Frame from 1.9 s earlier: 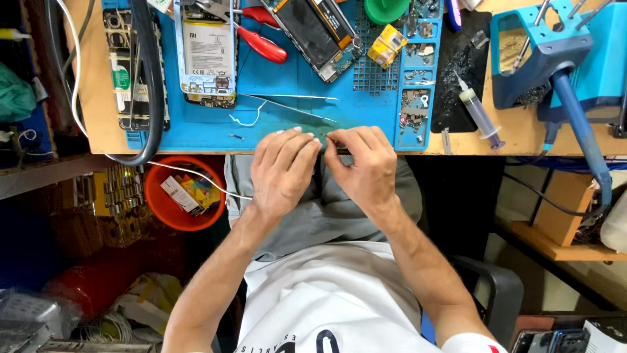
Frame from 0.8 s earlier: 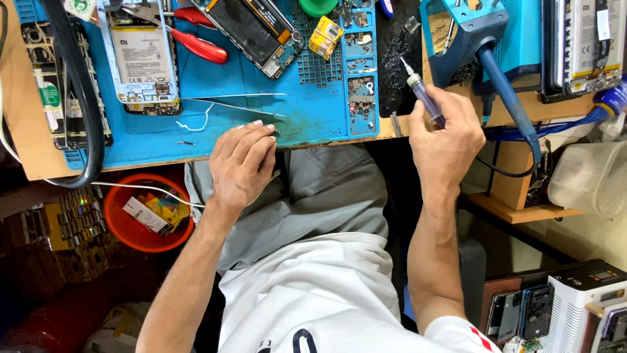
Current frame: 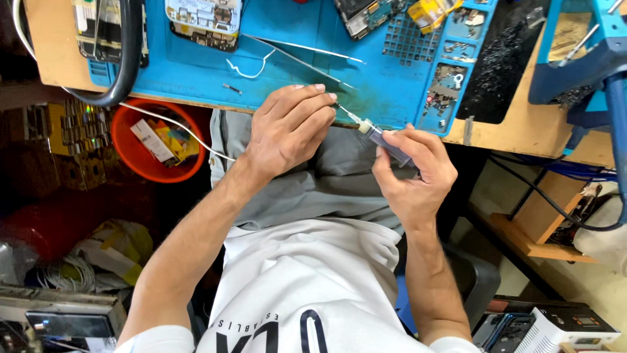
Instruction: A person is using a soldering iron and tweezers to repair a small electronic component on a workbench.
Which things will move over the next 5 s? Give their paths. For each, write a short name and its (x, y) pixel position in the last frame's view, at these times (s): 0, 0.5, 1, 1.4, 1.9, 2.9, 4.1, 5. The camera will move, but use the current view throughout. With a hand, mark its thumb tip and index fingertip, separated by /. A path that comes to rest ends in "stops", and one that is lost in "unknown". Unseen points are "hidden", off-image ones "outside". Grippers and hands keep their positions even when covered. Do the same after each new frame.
purple flux syringe: (385, 143) (381, 139) (380, 138) (378, 135) (377, 130) (504, 98) (498, 95) (498, 95)
blue soldering iron: (619, 132) (619, 132) (619, 132) (619, 132) (619, 132) (619, 132) (558, 222) (452, 156)
right hand: (382, 145)/(387, 135) (380, 141)/(382, 132) (380, 141)/(381, 132) (383, 140)/(380, 133) (385, 138)/(380, 133) (507, 106)/(523, 102) (571, 162)/(586, 160) (398, 133)/(403, 120)

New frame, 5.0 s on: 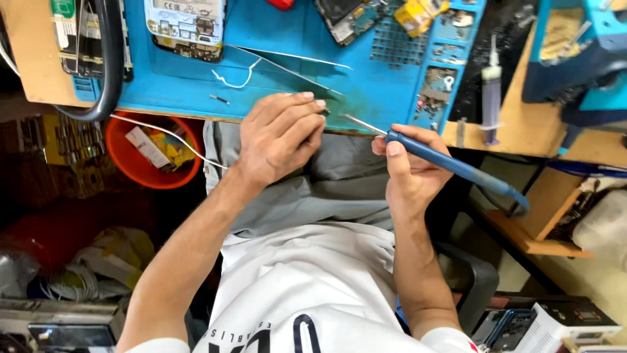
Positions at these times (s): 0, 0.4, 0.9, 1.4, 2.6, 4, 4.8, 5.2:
blue soldering iron: (446, 163) (431, 156) (430, 153) (429, 154) (432, 155) (452, 99) (446, 85) (449, 89)
left hand: (329, 121)/(326, 119) (324, 113)/(323, 112) (320, 111)/(323, 110) (321, 112)/(323, 109) (321, 115)/(319, 113) (314, 123)/(313, 119) stops
right hand: (391, 141)/(395, 128) (374, 137)/(385, 129) (375, 134)/(386, 129) (374, 134)/(385, 130) (383, 137)/(392, 128) (378, 95)/(379, 98) (375, 86)/(377, 93) (381, 86)/(381, 94)

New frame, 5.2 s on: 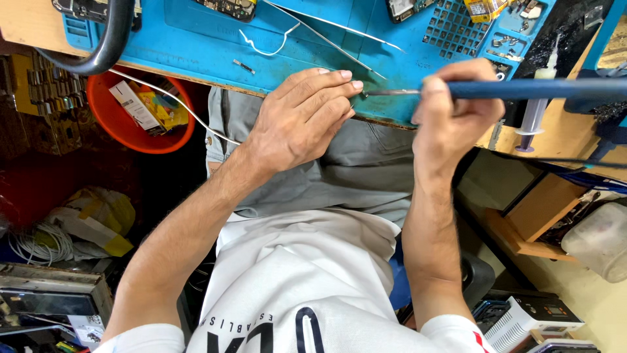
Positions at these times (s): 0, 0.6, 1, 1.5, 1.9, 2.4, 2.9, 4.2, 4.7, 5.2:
blue soldering iron: (519, 89) (540, 141) (541, 152) (535, 157) (522, 147) (525, 148) (523, 148) (439, 265) (444, 256) (419, 267)
small spool of copper wire: hidden hidden hidden outside outside outside outside (317, 205) (312, 212) (282, 236)
left hand: (352, 108)/(348, 105) (356, 115)/(349, 108) (256, 145)/(252, 149) outside outside outside outside (349, 236)/(307, 197) (348, 245)/(327, 152) (345, 210)/(342, 211)
right hand: (434, 75)/(433, 84) (494, 108)/(490, 92) (508, 107)/(508, 88) (491, 103)/(494, 86) (478, 98)/(483, 83) (482, 102)/(485, 84) (476, 101)/(479, 81) (356, 223)/(381, 199) (375, 199)/(428, 183) (355, 213)/(389, 214)

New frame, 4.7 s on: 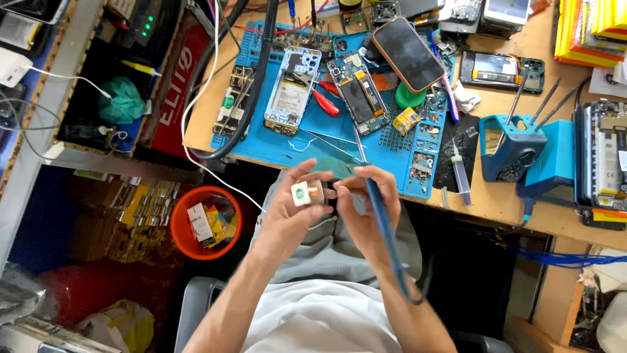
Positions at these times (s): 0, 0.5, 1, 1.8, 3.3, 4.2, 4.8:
purple flux syringe: (460, 176) (460, 176) (460, 176) (460, 176) (463, 182) (432, 196) (385, 201)
blue soldering iron: (384, 224) (368, 227) (378, 230) (416, 224) (455, 208) (439, 214) (398, 218)
small spool of copper wire: (308, 193) (291, 207) (301, 204) (316, 212) hidden (328, 155) (328, 155)
left hand: (326, 210)/(315, 164) (325, 193)/(321, 187) (331, 198)/(329, 199) (342, 199)/(341, 198) (321, 145)/(320, 145) (344, 170)/(347, 171) (345, 169)/(346, 170)
right hand: (340, 189)/(359, 170) (330, 196)/(342, 182) (331, 205)/(345, 197) (387, 192)/(408, 194) (458, 178)/(471, 179) (418, 187)/(448, 188) (372, 194)/(393, 189)

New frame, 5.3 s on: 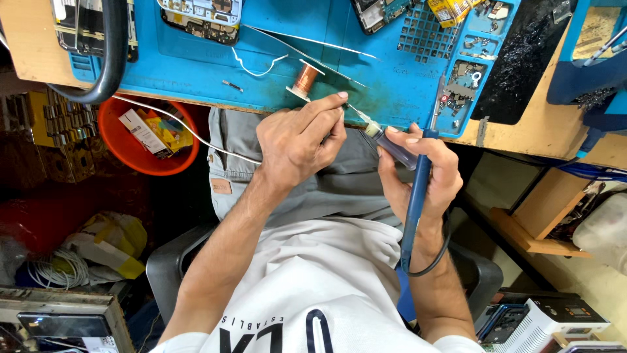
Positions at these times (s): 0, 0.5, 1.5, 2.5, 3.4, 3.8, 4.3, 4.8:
purple flux syringe: (393, 147) (393, 144) (515, 104) stops
blue soldering iron: (418, 192) (413, 194) (517, 231) (441, 175) (444, 175) (445, 175) (477, 185) (482, 178)
right hand: (378, 149)/(408, 148) (381, 144)/(400, 146) (517, 198)/(568, 165) (431, 115)/(453, 113) (436, 113)/(454, 113) (437, 113)/(455, 113) (452, 156)/(473, 145) (464, 139)/(466, 125)

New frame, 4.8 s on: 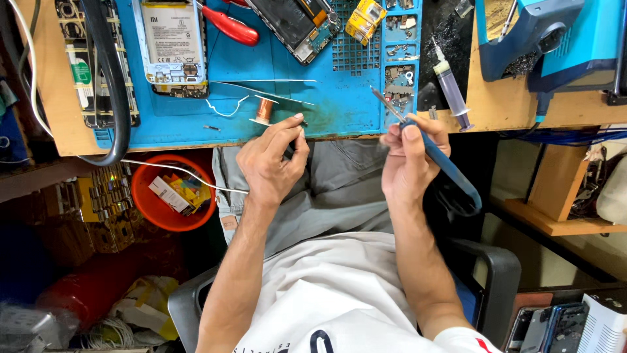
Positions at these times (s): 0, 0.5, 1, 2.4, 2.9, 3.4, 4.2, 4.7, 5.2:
blue soldering iron: (440, 159) (407, 131) (434, 156) (411, 139) stops
left hand: (299, 131)/(302, 133) (299, 128)/(302, 132) (300, 129)/(303, 131) (292, 120)/(297, 122) stops
right hand: (412, 128)/(412, 117) (420, 123)/(396, 125) (379, 141)/(382, 131) (350, 128)/(360, 126) stops

